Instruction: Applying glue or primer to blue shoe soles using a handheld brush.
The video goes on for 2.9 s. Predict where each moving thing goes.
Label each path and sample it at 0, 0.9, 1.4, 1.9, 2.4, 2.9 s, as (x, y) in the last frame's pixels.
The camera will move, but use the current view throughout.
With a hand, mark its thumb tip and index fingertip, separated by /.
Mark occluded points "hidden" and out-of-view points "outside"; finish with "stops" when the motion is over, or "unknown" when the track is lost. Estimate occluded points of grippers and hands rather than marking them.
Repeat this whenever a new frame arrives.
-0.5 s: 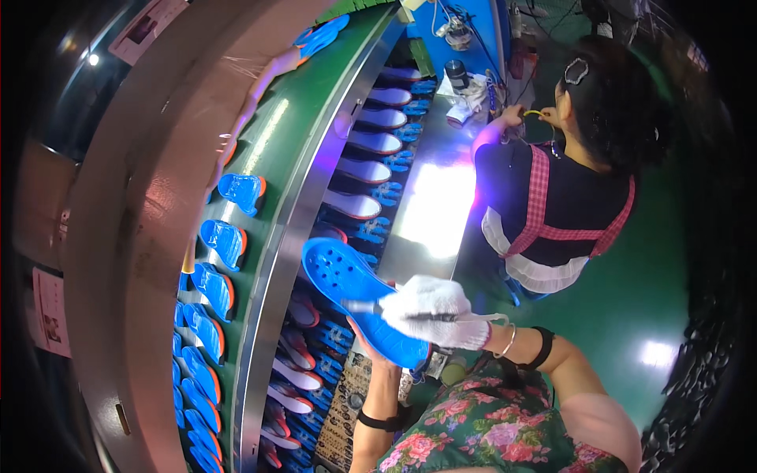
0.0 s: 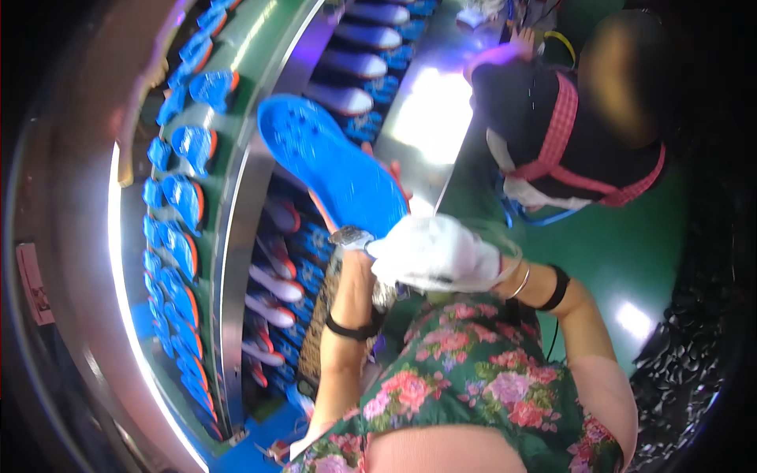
blue shoe sole: (334, 169) (379, 161) (395, 166) (374, 160) (374, 155) (252, 46)
handheld glue brush: (378, 247) (392, 242) (400, 276) (418, 245) (407, 206) (480, 184)
left hand: (306, 193)/(362, 146) (321, 174)/(399, 161) (345, 171)/(407, 171) (340, 169)/(396, 152) (343, 168)/(396, 146) (229, 68)/(265, 33)
right hand: (399, 270)/(384, 265) (424, 266)/(405, 264) (428, 281)/(413, 282) (429, 249)/(419, 241) (417, 226)/(408, 218) (487, 190)/(484, 178)

